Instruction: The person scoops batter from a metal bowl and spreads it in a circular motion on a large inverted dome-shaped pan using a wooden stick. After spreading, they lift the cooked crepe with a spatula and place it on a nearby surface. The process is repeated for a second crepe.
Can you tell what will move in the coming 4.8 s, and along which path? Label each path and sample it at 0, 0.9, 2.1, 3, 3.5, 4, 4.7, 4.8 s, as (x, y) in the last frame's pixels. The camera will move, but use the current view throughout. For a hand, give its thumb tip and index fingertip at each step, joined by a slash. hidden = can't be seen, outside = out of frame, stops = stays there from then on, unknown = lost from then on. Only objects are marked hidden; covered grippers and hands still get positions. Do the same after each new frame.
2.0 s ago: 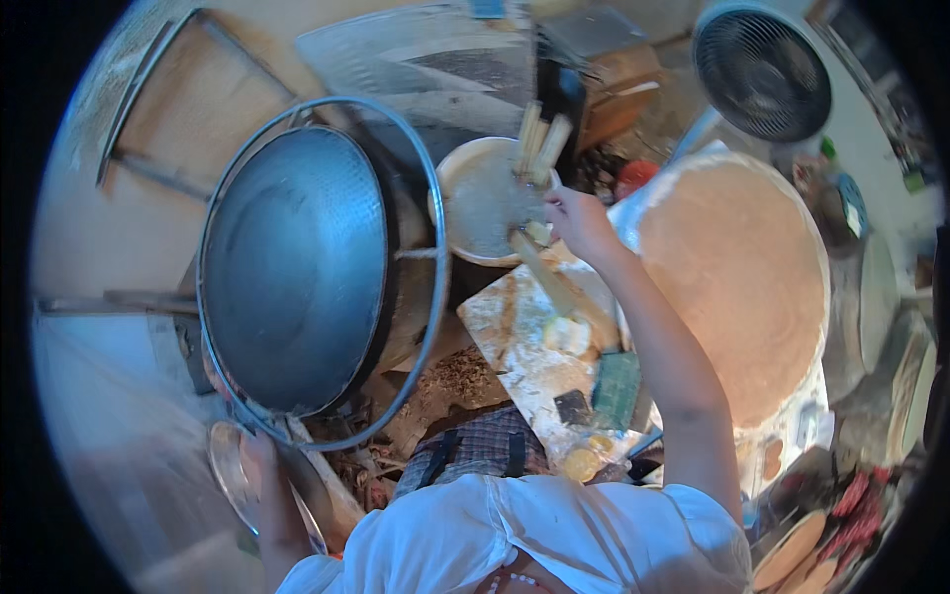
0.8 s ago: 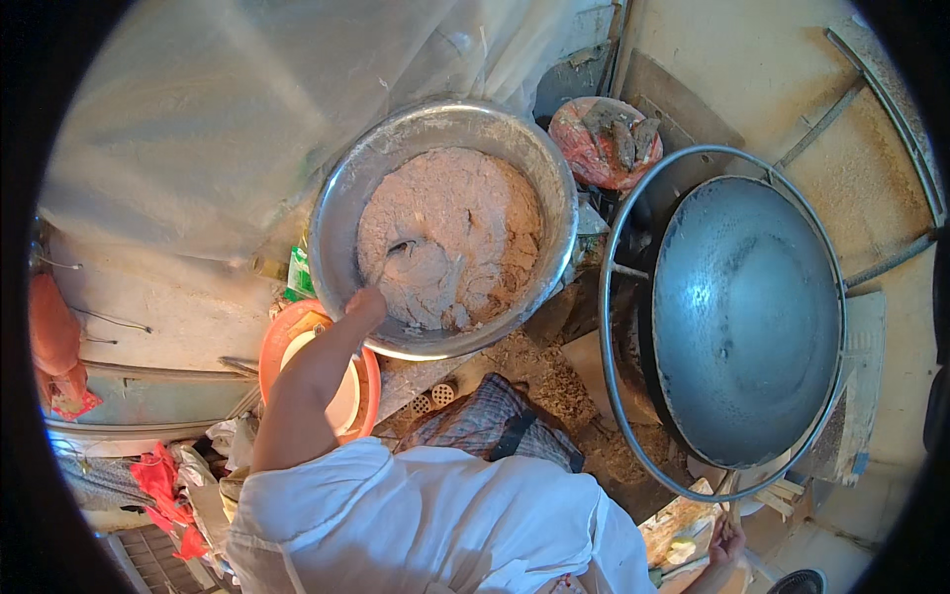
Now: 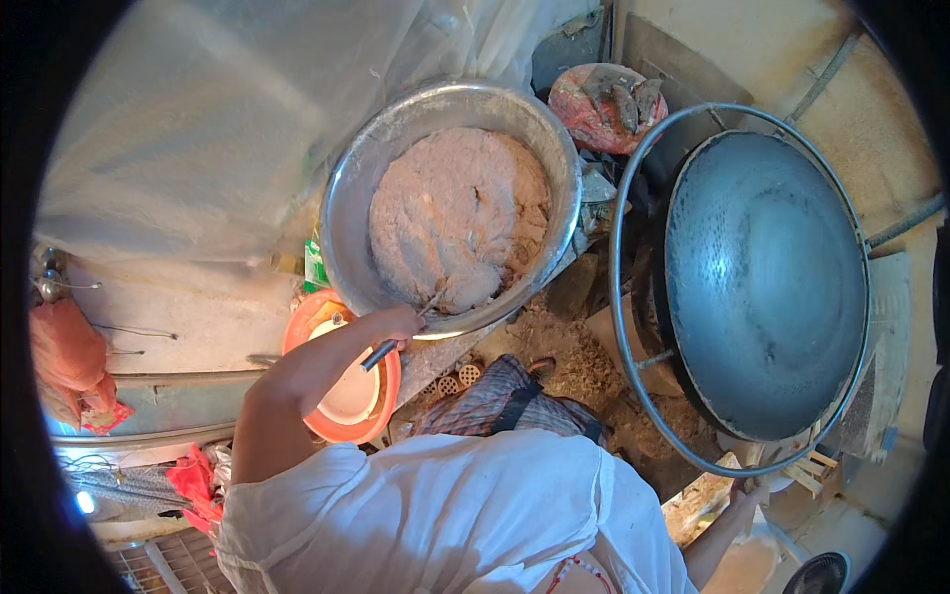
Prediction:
metal ladle: (430, 304) (489, 196) (428, 284) stops
flat wooden spreading blade: (747, 457) (758, 471) (741, 371) (778, 394) (770, 398) (762, 384) (733, 369) (757, 394)
lump of pinkish batter: (463, 282) (574, 116) (770, 398) (788, 409) (777, 413) (772, 413) (768, 417) (764, 419)
left hand: (421, 337)/(415, 340) (473, 250)/(459, 279) (550, 253)/(554, 267) (609, 271)/(603, 276) (582, 248)/(579, 268) (579, 223)/(578, 235) (582, 231)/(582, 243) (578, 244)/(583, 266)
right hand: (757, 474)/(756, 470) (727, 487)/(707, 480) (692, 442)/(674, 442) (728, 445)/(705, 451) (713, 468)/(696, 475) (707, 447)/(689, 449) (676, 449)/(672, 448) (690, 470)/(685, 469)

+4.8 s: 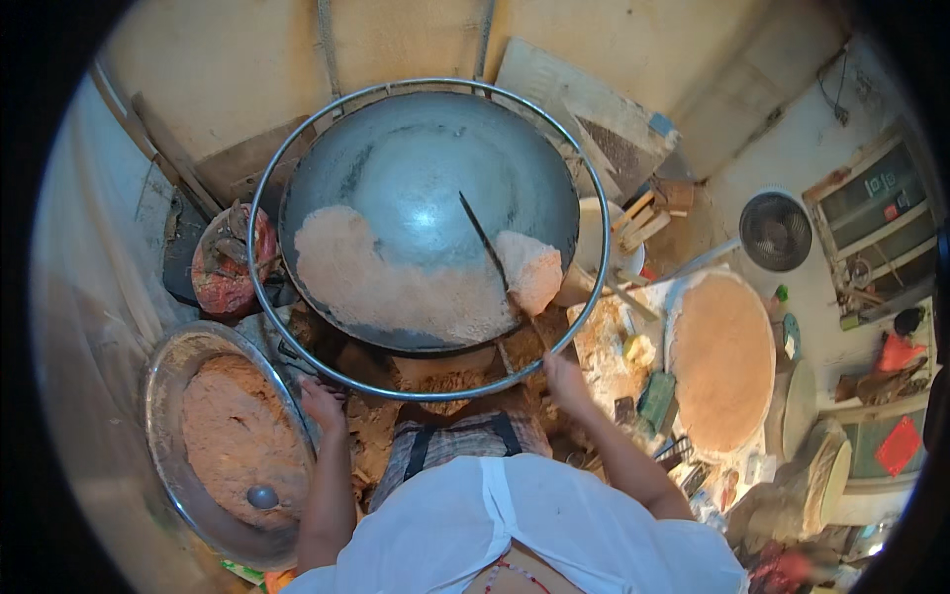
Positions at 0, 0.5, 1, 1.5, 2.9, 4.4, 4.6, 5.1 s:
large round pan with metal ring rail: (429, 220) (420, 221) (420, 221) (418, 225) (401, 228) (422, 222) stops
flat wooden spreading blade: (502, 272) (504, 240) (496, 271) (504, 245) (469, 279) (506, 243) (468, 292) (510, 242)
lump of pinkish batter: (530, 272) (527, 257) (523, 266) (527, 258) (518, 265) (532, 250) (519, 260) (534, 247)
left hand: (302, 375)/(324, 379) (287, 356)/(296, 363) (318, 363)/(326, 371) (339, 373)/(338, 377) (344, 376)/(350, 382) (306, 357)/(314, 368) (298, 371)/(315, 376) (290, 357)/(297, 362)
right hand: (542, 363)/(544, 364) (523, 322)/(524, 333) (535, 361)/(538, 365) (528, 315)/(530, 342) (519, 361)/(524, 360) (541, 316)/(549, 327) (536, 348)/(543, 360) (547, 320)/(551, 343)

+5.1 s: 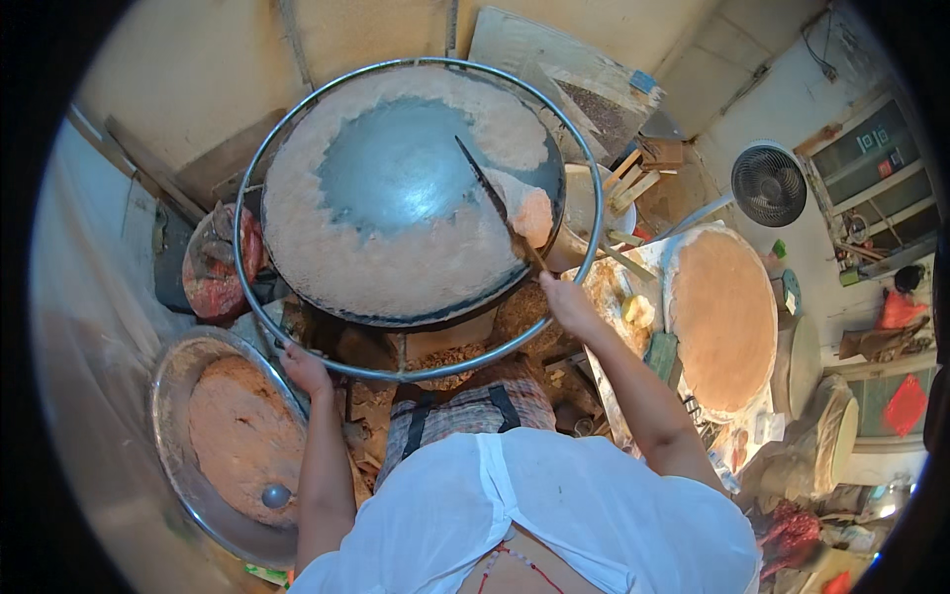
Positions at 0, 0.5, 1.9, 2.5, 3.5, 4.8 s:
flat wooden spreading blade: (502, 209) (496, 262) (464, 271) (484, 252) (485, 239) (484, 238)
lump of pinkish batter: (527, 212) (511, 230) (442, 233) (450, 219) (437, 212) (430, 219)
left hand: (289, 346)/(296, 350) (300, 332)/(317, 339) (279, 325)/(307, 331) (392, 362)/(422, 386) (364, 366)/(388, 384) (369, 369)/(394, 392)
right hand: (544, 287)/(551, 310) (558, 327)/(562, 339) (485, 359)/(498, 356) (502, 344)/(518, 344) (502, 327)/(518, 328) (493, 325)/(507, 326)

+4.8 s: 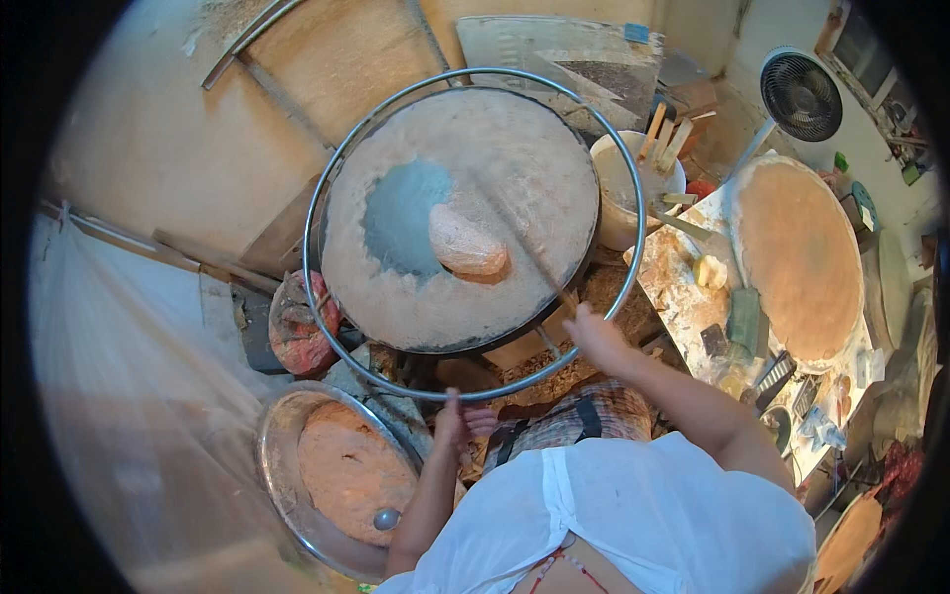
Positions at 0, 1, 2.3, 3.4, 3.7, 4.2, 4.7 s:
metal ladle: (395, 521) (395, 521) (395, 521) (371, 530) (332, 495) (378, 268) (373, 340)
flat wooden spreading blade: (524, 245) (511, 262) (552, 222) (507, 214) (488, 227) (501, 211) (442, 317)
lump of pinkish batter: (468, 242) (475, 245) (490, 207) (442, 192) (425, 199) (424, 207) (348, 282)
left hand: (451, 393)/(481, 409) (482, 386)/(516, 403) (383, 450)/(384, 459) (366, 518)/(368, 522) (320, 477)/(333, 479) (388, 283)/(401, 299) (372, 348)/(380, 376)
right hand: (554, 326)/(570, 324) (545, 331)/(562, 328) (587, 282)/(601, 279) (556, 278)/(574, 275) (540, 275)/(556, 273) (553, 280)/(568, 278) (506, 369)/(523, 360)

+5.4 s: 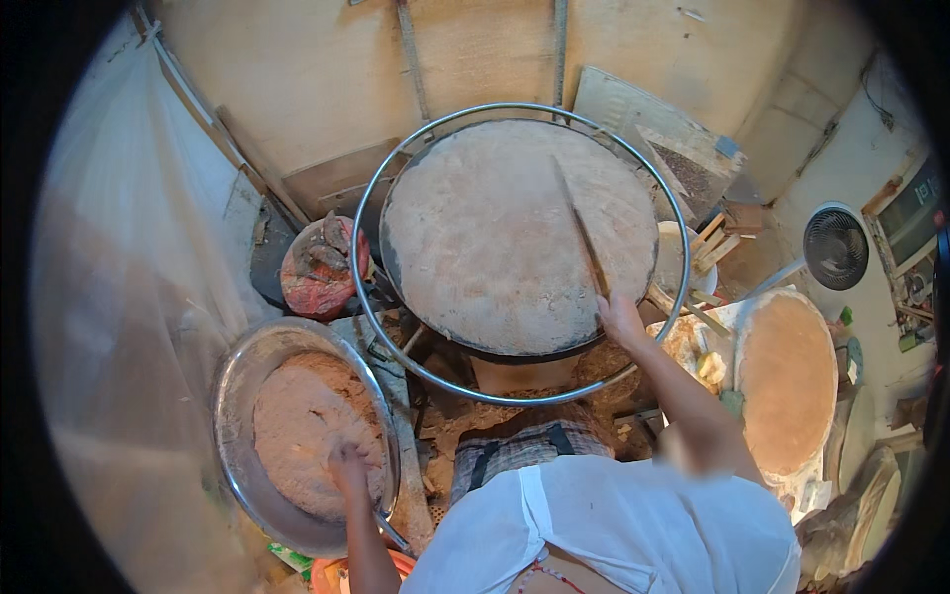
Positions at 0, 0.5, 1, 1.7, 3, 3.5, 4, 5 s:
flat wooden spreading blade: (582, 233) (598, 259) (618, 263) (611, 232) (634, 241) (729, 277) (687, 303) hidden
long bamboo stick: (708, 321) (708, 321) (708, 321) (708, 321) (708, 321) (708, 321) (708, 321) (654, 284)
left hand: (348, 441)/(360, 448) (509, 386)/(515, 393) (438, 375)/(434, 374) (371, 340)/(366, 343) (480, 412)/(502, 429) (501, 418)/(508, 440) (544, 434)/(527, 441) (673, 291)/(673, 260)
right hand: (590, 303)/(597, 313) (628, 338)/(633, 357) (661, 346)/(668, 335) (658, 307)/(667, 306) (682, 307)/(684, 306) (733, 348)/(740, 348) (702, 325)/(703, 331) (701, 393)/(704, 412)

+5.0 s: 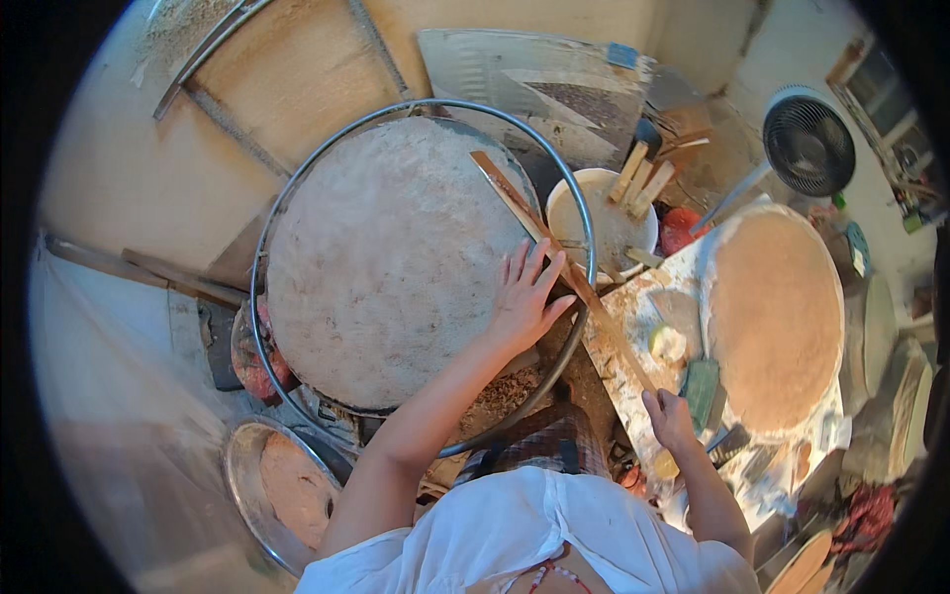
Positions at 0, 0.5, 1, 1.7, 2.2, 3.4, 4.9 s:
long bamboo stick: (564, 272) (541, 247) (477, 342) (560, 354) (469, 398) (559, 303) (428, 377)
left hand: (567, 298)/(558, 258) (552, 240)/(524, 219) (473, 348)/(452, 323) (562, 384)/(547, 347) (464, 407)/(446, 378) (559, 304)/(550, 274) (416, 392)/(396, 368)
right hand: (646, 396)/(658, 410) (647, 338)/(663, 361) (578, 437)/(600, 456) (613, 481)/(621, 491) (553, 497)/(567, 503) (610, 433)/(614, 457) (536, 457)/(552, 468)

